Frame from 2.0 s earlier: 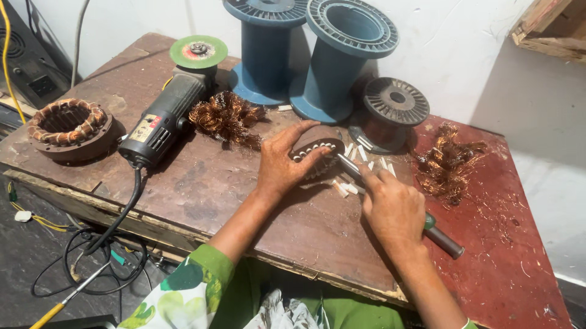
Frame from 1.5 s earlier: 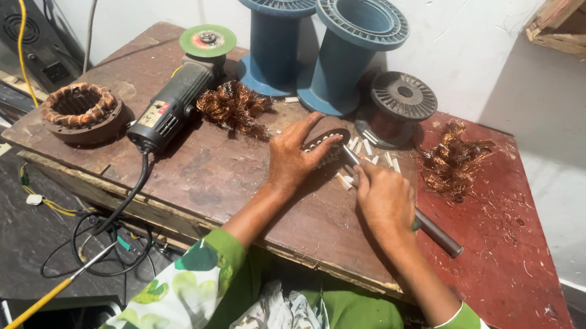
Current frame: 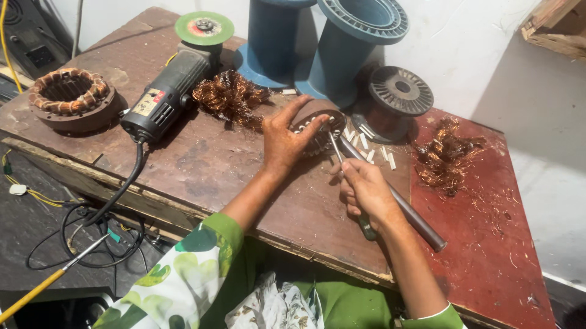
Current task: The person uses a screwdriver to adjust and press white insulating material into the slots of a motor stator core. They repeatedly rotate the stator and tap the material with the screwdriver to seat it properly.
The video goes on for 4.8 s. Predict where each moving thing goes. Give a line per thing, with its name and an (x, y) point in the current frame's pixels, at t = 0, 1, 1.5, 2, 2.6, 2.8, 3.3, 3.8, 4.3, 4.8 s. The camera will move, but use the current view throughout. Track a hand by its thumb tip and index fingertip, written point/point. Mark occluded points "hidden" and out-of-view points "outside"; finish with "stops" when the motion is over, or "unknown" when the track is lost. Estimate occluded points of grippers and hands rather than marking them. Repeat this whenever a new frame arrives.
stator core with white slot insulation: (318, 128) (319, 135) (321, 135) (324, 137) stops
green-handled screwdriver: (352, 187) (363, 204) stops
left hand: (327, 119)/(309, 96) (319, 111)/(315, 100) (323, 112)/(316, 100) (328, 117)/(322, 103) (327, 122)/(322, 108) (326, 121)/(321, 106) (326, 120)/(321, 106) (329, 116)/(326, 105) stops
right hand: (346, 162)/(335, 177) (335, 133)/(343, 116) (330, 131)/(345, 110) (329, 135)/(343, 112) (336, 124)/(332, 109) (335, 125)/(332, 108) (331, 126)/(331, 108) (330, 129)/(332, 107) (341, 120)/(338, 102) (341, 118)/(337, 103)

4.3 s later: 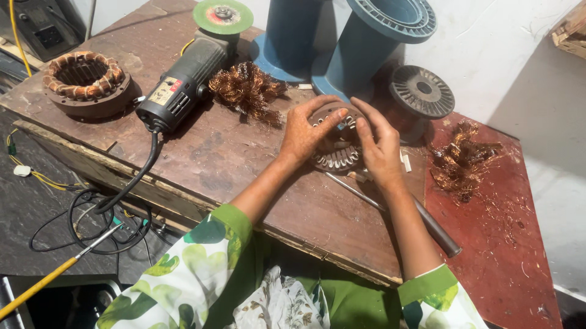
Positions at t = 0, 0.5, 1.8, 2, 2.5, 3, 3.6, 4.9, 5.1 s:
stator core with white slot insulation: (335, 136) (336, 137) (338, 138) (338, 138) (343, 140) (344, 139) (341, 142) stops
left hand: (345, 115)/(341, 102) (345, 115)/(340, 100) (348, 139)/(352, 118) (349, 145)/(350, 122) (343, 138)/(353, 126) (343, 137)/(360, 120) (350, 139)/(339, 105) (353, 135)/(355, 109) (352, 137)/(355, 111)
right hand: (355, 119)/(353, 100) (356, 116)/(352, 101) (358, 123)/(354, 103) (355, 126)/(352, 102) (360, 130)/(357, 103) (365, 118)/(355, 105) (359, 120)/(351, 109) (359, 132)/(352, 108) (356, 137)/(353, 109)

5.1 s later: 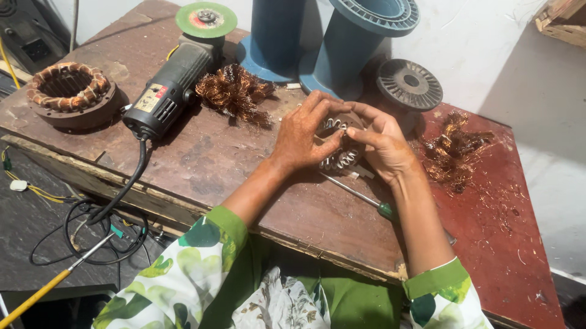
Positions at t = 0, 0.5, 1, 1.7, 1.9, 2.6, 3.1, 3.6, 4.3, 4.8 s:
left hand: (343, 133)/(346, 107) (334, 134)/(339, 108) (341, 136)/(343, 110) (341, 132)/(344, 108) (342, 134)/(344, 107) (345, 137)/(348, 110) (353, 148)/(338, 119) (346, 138)/(329, 113) (348, 138)/(328, 113) (309, 109)/(318, 112)
right hand: (348, 133)/(343, 105) (338, 136)/(338, 107) (348, 131)/(341, 107) (349, 121)/(344, 107) (344, 132)/(343, 104) (345, 137)/(345, 105) (375, 109)/(345, 113) (373, 110)/(351, 118) (370, 106)/(355, 114) (353, 114)/(339, 113)

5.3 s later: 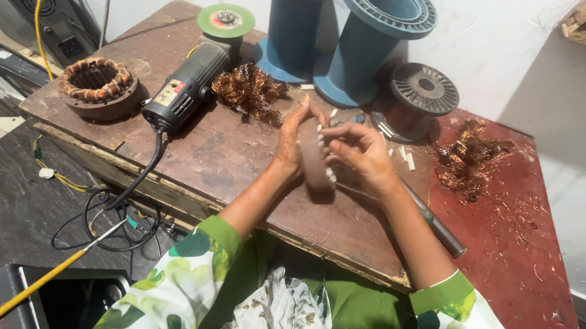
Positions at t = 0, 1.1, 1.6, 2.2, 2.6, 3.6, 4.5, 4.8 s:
stator core with white slot insulation: (316, 155) (314, 157) (314, 156) (311, 155) (317, 159) (315, 156) (348, 149) (345, 149)
left hand: (302, 94)/(320, 119) (313, 108)/(318, 129) (312, 105)/(318, 127) (303, 102)/(311, 123) (311, 110)/(323, 134) (310, 106)/(321, 129) (364, 174)/(355, 112) (351, 164)/(357, 112)
right hand: (333, 143)/(327, 133) (324, 142)/(317, 154) (324, 144)/(315, 154) (347, 137)/(351, 132) (324, 149)/(323, 155) (322, 149)/(326, 156) (363, 133)/(362, 142) (360, 133)/(363, 141)

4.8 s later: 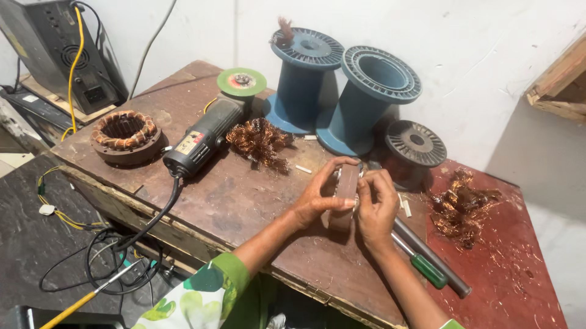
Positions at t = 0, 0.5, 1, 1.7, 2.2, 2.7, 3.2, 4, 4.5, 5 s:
stator core with white slot insulation: (345, 194) (339, 189) (337, 186) (337, 185) (339, 184) (341, 187) (343, 198) (343, 212) (347, 201) (346, 186)
left hand: (351, 208)/(355, 159) (325, 162)/(340, 163) (340, 178)/(343, 159) (346, 179)/(346, 162) (342, 176)/(344, 162) (328, 162)/(351, 163) (339, 172)/(356, 179) (346, 194)/(352, 185) (322, 171)/(330, 157) (352, 185)/(340, 160)
right hand: (359, 179)/(361, 186) (348, 184)/(359, 179) (349, 183)/(359, 178) (352, 185)/(360, 186) (341, 195)/(346, 191) (352, 191)/(367, 160) (355, 190)/(368, 178) (356, 190)/(358, 181) (355, 191)/(364, 184) (344, 187)/(365, 160)

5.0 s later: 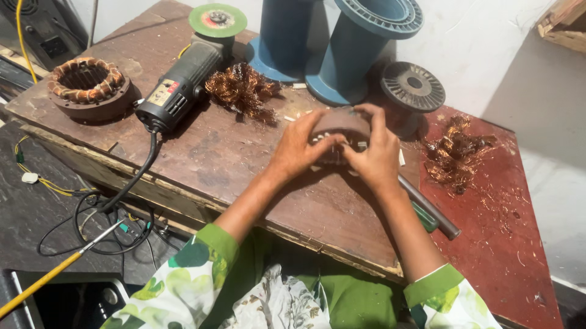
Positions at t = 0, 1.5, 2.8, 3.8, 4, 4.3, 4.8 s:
stator core with white slot insulation: (339, 139) (324, 157) stops
left hand: (344, 137)/(332, 112) (320, 120)/(319, 118) (318, 121)/(316, 118) (324, 126)/(322, 122) (323, 126)/(321, 123) (328, 130)/(328, 121) (317, 126)/(313, 123)
right hand: (337, 139)/(358, 110) (340, 138)/(346, 135) (341, 139)/(342, 137) (337, 144)/(356, 109) (332, 151)/(352, 114) (336, 146)/(351, 111) (356, 119)/(331, 121)

